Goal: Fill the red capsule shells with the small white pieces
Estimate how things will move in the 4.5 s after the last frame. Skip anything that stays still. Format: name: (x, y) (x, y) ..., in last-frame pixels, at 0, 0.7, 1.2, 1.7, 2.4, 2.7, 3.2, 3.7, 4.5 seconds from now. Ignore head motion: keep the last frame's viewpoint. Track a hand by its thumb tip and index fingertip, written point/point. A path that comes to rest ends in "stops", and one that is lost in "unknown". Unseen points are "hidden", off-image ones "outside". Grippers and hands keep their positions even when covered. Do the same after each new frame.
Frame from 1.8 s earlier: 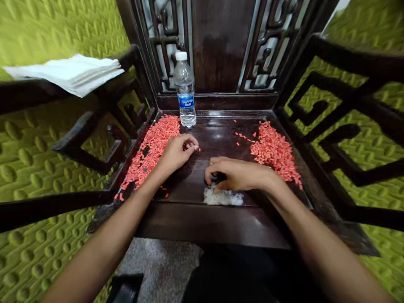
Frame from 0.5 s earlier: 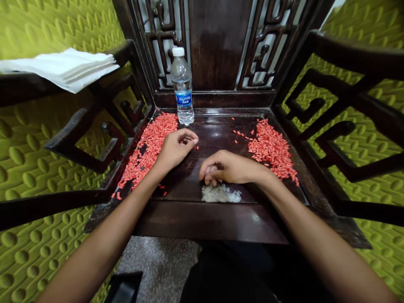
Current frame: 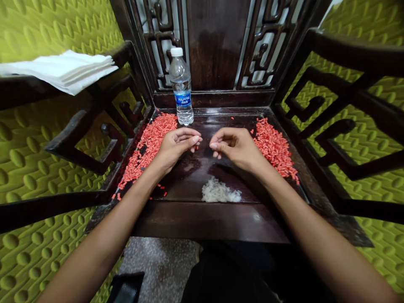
red capsule shell: (201, 139) (205, 139) (206, 140) (206, 144) (205, 144) (203, 143) (205, 144) (206, 145) (223, 134)
left hand: (203, 140)/(199, 137) (205, 141)/(203, 136) (208, 144)/(204, 137) (209, 146)/(206, 135) (209, 143)/(205, 128) (206, 140)/(202, 126) (209, 143)/(204, 130) (210, 145)/(206, 131) (192, 138)/(191, 135)
right hand: (202, 147)/(213, 147) (207, 139)/(209, 135) (206, 142)/(207, 136) (210, 148)/(205, 137) (210, 139)/(211, 137) (207, 144)/(207, 144) (207, 142)/(208, 146) (207, 142)/(209, 147) (225, 135)/(223, 136)

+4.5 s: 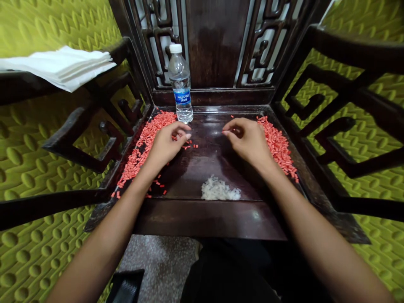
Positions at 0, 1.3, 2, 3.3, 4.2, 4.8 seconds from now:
left hand: (191, 136)/(191, 133) (193, 138)/(192, 137) (198, 140)/(194, 135) (200, 141)/(197, 136) (202, 141)/(199, 136) (206, 139)/(201, 138)
right hand: (224, 133)/(222, 134) (206, 173)/(207, 177) (203, 181)/(200, 182) (208, 177)/(209, 181) (196, 184)/(207, 182) (195, 171)/(200, 170)

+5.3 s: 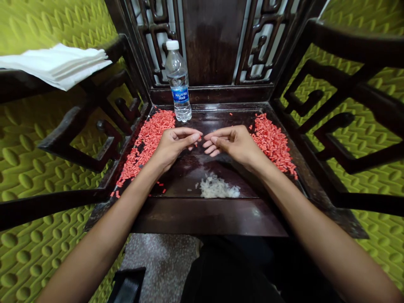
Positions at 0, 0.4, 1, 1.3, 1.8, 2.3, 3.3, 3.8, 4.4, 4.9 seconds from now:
left hand: (204, 137)/(200, 136) (204, 137)/(200, 134) (206, 138)/(204, 141) (207, 140)/(204, 143) (205, 136)/(203, 139) stops
right hand: (202, 139)/(204, 140) (205, 141)/(201, 131) (201, 140)/(208, 129) (203, 143)/(207, 131) (205, 132)/(208, 133) (201, 137)/(207, 140) (204, 137)/(209, 142) (202, 136)/(209, 138) (202, 136)/(209, 140) (202, 135)/(207, 136)

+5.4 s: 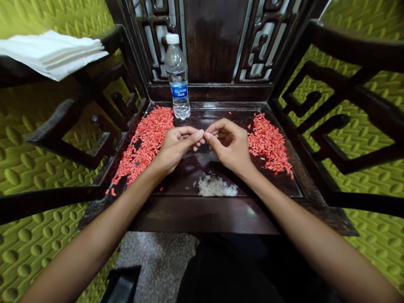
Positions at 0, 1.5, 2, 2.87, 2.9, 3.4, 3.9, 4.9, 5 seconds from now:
red capsule shell: hidden (194, 144) (194, 144) (196, 146) (196, 146) hidden hidden (205, 140) (205, 141)
left hand: (209, 134)/(206, 138) (193, 125)/(190, 134) (191, 144)/(197, 144) (192, 146)/(196, 147) (192, 146)/(196, 147) (197, 148)/(198, 149) (199, 146)/(199, 147) (210, 139)/(202, 138) (210, 140)/(202, 139)
right hand: (201, 133)/(208, 137) (219, 123)/(221, 127) (274, 124)/(273, 123) (205, 180)/(205, 184) (204, 180)/(205, 184) (200, 172)/(197, 177) (198, 180)/(202, 179) (206, 134)/(209, 131) (205, 135)/(208, 131)

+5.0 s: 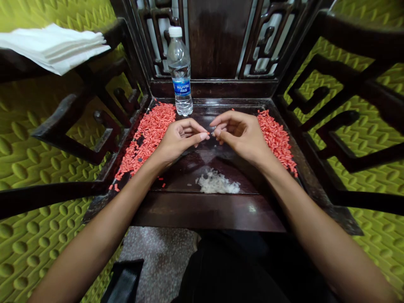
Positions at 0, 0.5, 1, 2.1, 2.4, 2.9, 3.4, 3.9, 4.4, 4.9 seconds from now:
left hand: (213, 136)/(205, 136) (213, 137)/(209, 137) (212, 135)/(207, 136) (212, 133)/(208, 135) (210, 133)/(207, 134) (210, 130)/(205, 129) (211, 132)/(206, 130) (213, 133)/(206, 132) (210, 128)/(206, 132) (186, 128)/(185, 128)
right hand: (208, 131)/(212, 128) (209, 132)/(209, 130) (208, 132)/(206, 132) (209, 128)/(212, 134) (204, 130)/(210, 135) (210, 127)/(210, 128) (208, 129)/(210, 132) (207, 131)/(209, 133) (205, 127)/(211, 134) (266, 115)/(265, 108)

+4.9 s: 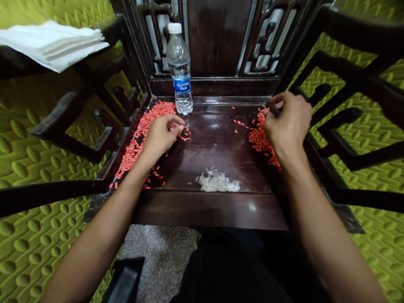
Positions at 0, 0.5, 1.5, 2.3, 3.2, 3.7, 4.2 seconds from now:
left hand: (186, 127)/(185, 126) (189, 137)/(187, 138) (208, 130)/(202, 130) (208, 131)/(203, 130) (213, 134)/(207, 132) (207, 128)/(204, 127) (205, 125)/(206, 123)
right hand: (266, 112)/(265, 106) (212, 150)/(207, 150) (206, 178)/(201, 182) (198, 178)/(200, 182) (202, 139)/(206, 145) (211, 132)/(210, 138) (208, 132)/(209, 138)

